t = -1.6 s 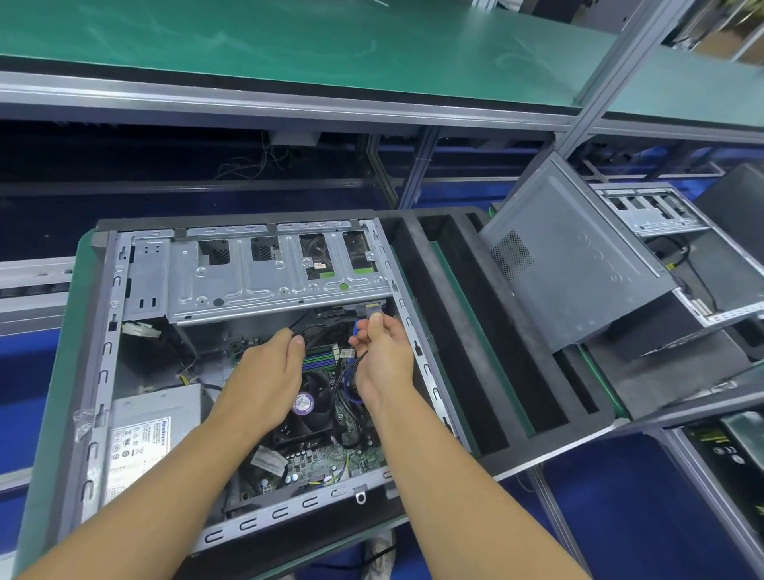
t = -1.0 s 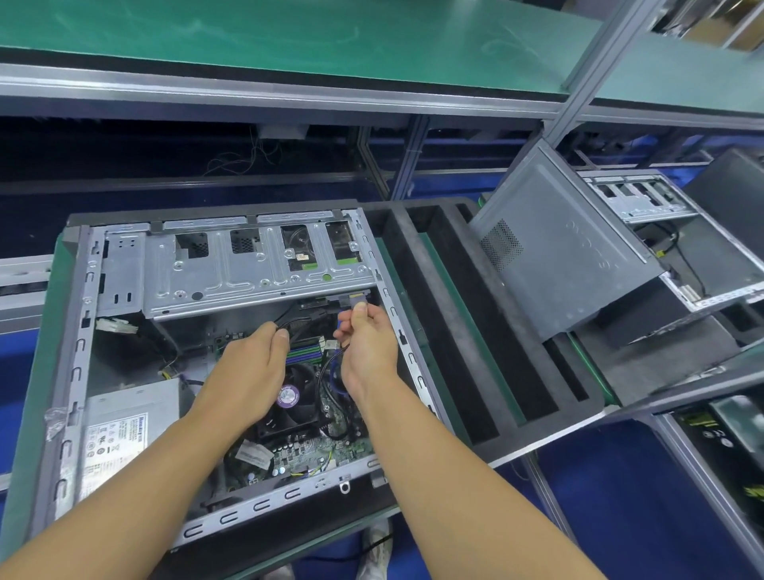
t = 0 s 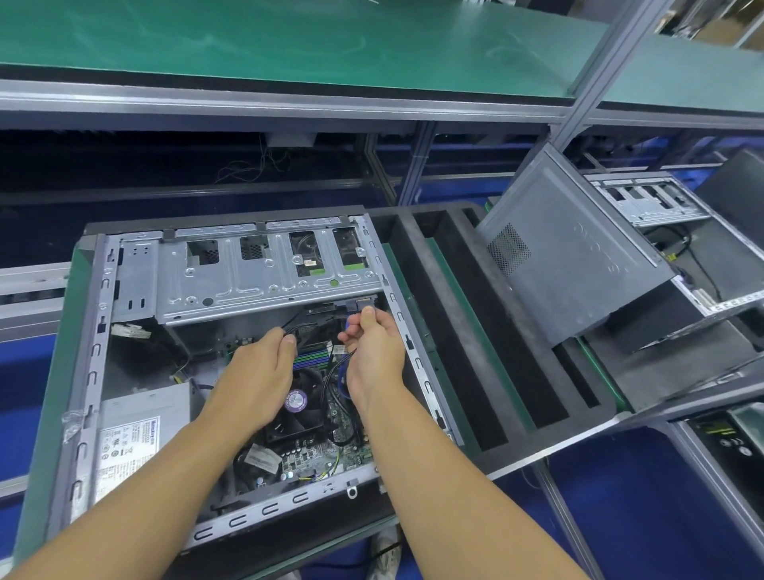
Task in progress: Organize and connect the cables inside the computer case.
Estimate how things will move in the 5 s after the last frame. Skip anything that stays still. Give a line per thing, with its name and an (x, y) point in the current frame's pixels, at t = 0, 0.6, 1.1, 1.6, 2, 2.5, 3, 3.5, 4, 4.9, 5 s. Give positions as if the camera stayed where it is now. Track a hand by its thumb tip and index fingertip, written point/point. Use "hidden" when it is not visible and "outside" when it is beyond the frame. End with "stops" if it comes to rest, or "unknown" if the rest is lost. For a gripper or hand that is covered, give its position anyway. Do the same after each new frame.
black drive power cable: (289, 326) (288, 324) (287, 326) (273, 309) (277, 312) (280, 316) (282, 317) (280, 316) (280, 318) (303, 307) (322, 311)
blue SATA cable: (343, 368) (343, 365) (341, 362) (330, 363) (341, 353) (341, 351) (340, 350) (340, 347) (338, 346) stops
left hand: (289, 333)/(287, 362) (288, 333)/(287, 362) (289, 333)/(287, 362) (270, 319)/(284, 322) (272, 321)/(287, 329) (276, 323)/(289, 333) (279, 325)/(290, 334) (277, 325)/(288, 334) (277, 325)/(288, 334) (306, 318)/(314, 318) (328, 316)/(335, 318)
right hand: (365, 313)/(357, 311) (365, 314)/(357, 312) (365, 314)/(356, 315) (363, 310)/(360, 320) (366, 322)/(351, 330) (367, 320)/(349, 326) (365, 318)/(348, 330) (366, 320)/(362, 331) (366, 320)/(367, 332) (330, 338)/(345, 300) (355, 327)/(354, 276)

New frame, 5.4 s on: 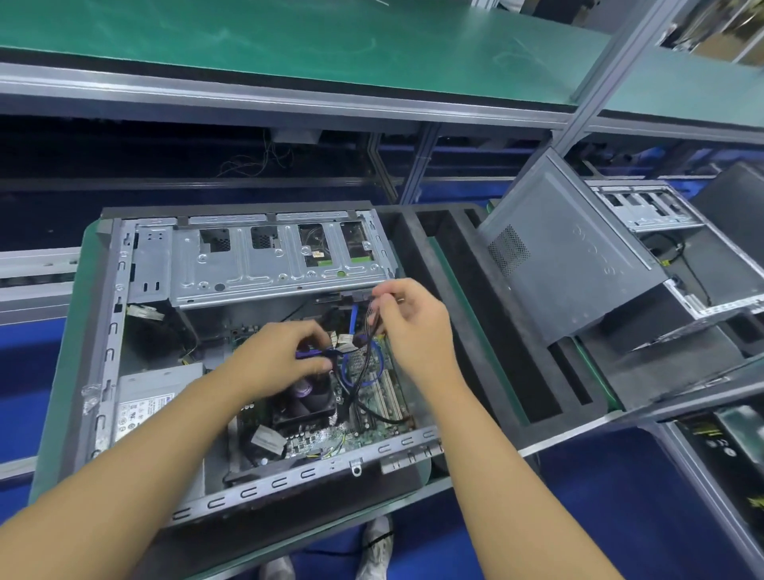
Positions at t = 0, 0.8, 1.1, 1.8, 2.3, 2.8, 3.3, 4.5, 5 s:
black drive power cable: (368, 341) (363, 374) (348, 371) (351, 365) (371, 369) (327, 345) (340, 337) (336, 342) (336, 342)
blue SATA cable: (343, 359) (347, 344) (348, 343) (350, 333) (352, 326) (344, 314) hidden (358, 314) (358, 314)
left hand: (332, 363)/(331, 347) (331, 388)/(346, 408) (317, 347)/(338, 357) (325, 340)/(346, 334) (365, 345)/(368, 354) (266, 352)/(269, 335) (297, 354)/(296, 342) (251, 365)/(254, 364) (257, 368)/(259, 350)
right hand: (386, 303)/(370, 296) (373, 346)/(372, 336) (378, 370)/(383, 353) (388, 347)/(378, 334) (361, 362)/(344, 356) (325, 338)/(307, 334) (308, 323)/(299, 323) (312, 322)/(311, 312) (318, 324)/(320, 332)

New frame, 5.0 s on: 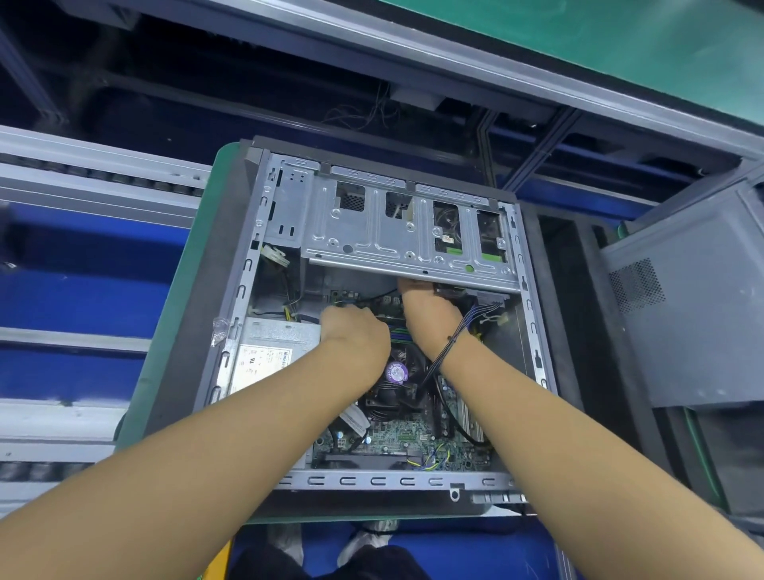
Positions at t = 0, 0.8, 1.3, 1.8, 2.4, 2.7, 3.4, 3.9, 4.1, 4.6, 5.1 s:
left hand: (357, 341)/(360, 321) (365, 337)/(362, 319) (368, 339)/(365, 314) (359, 343)/(357, 317) (361, 349)/(360, 308) (360, 350)/(361, 305) (360, 353)/(360, 308) (362, 355)/(363, 311) stops
right hand: (418, 310)/(420, 320) (421, 314)/(413, 309) (407, 302)/(393, 298) (408, 301)/(403, 294) (406, 301)/(397, 281) (418, 307)/(401, 275) (413, 305)/(393, 277) (410, 300)/(390, 281) (404, 303)/(385, 284) (396, 298)/(397, 289) (401, 301)/(396, 300)

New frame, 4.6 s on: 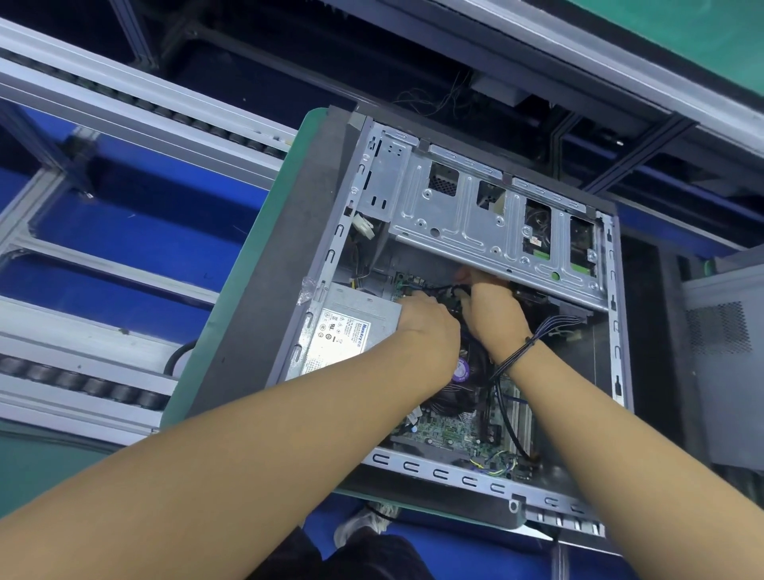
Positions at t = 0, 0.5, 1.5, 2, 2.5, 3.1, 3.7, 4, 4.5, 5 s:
black drive power cable: (524, 347) (524, 347) (527, 392) (602, 331) stops
multicolored power cables with white connectors: (361, 244) (361, 244) (370, 285) (374, 303) (359, 287) (388, 285) (384, 257) (415, 273) (446, 268) (474, 269)
left hand: (425, 341)/(429, 301) (423, 344)/(423, 301) (355, 266)/(363, 280) (354, 295)/(371, 307) (357, 271)/(352, 278) (402, 320)/(369, 313) (430, 322)/(411, 310) (429, 321)/(428, 305) (481, 290)/(447, 315) (485, 290)/(475, 305)
right hand: (463, 292)/(464, 283) (466, 297)/(459, 295) (551, 348)/(530, 371) (479, 333)/(438, 316) (477, 335)/(442, 317) (471, 330)/(438, 321) (433, 306)/(421, 270) (446, 307)/(434, 275) (482, 300)/(468, 291) (487, 323)/(475, 324)

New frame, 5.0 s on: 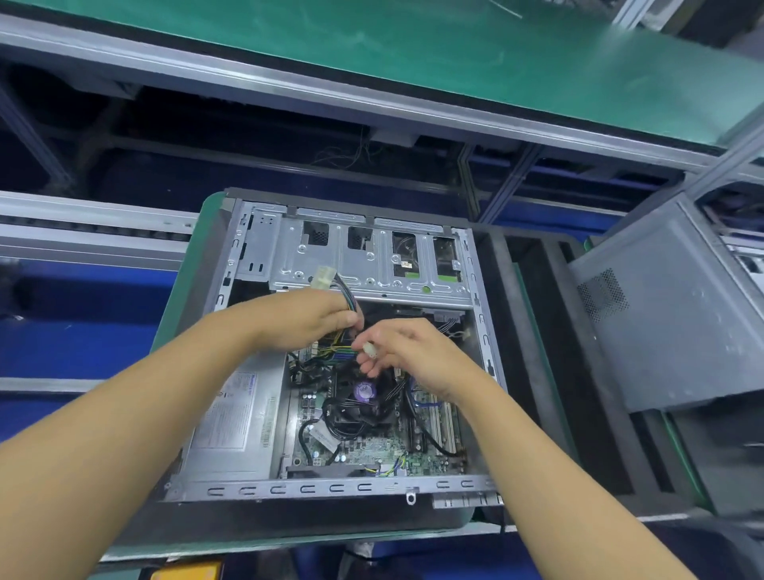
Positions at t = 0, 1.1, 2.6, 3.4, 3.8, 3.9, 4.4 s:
multicolored power cables with white connectors: (347, 301) (354, 375) (370, 357) (371, 353) (376, 354) (377, 351) (374, 348)
left hand: (357, 317)/(360, 331) (341, 355)/(335, 350) (348, 327)/(354, 325) (338, 325)/(351, 325) (337, 326)/(349, 329) (334, 328)/(342, 329) (342, 326)/(350, 327)
right hand: (366, 344)/(353, 348) (369, 346)/(363, 337) (399, 354)/(382, 327) (385, 343)/(378, 342) (385, 339)/(386, 335) (391, 339)/(388, 336) (389, 333)/(388, 334)

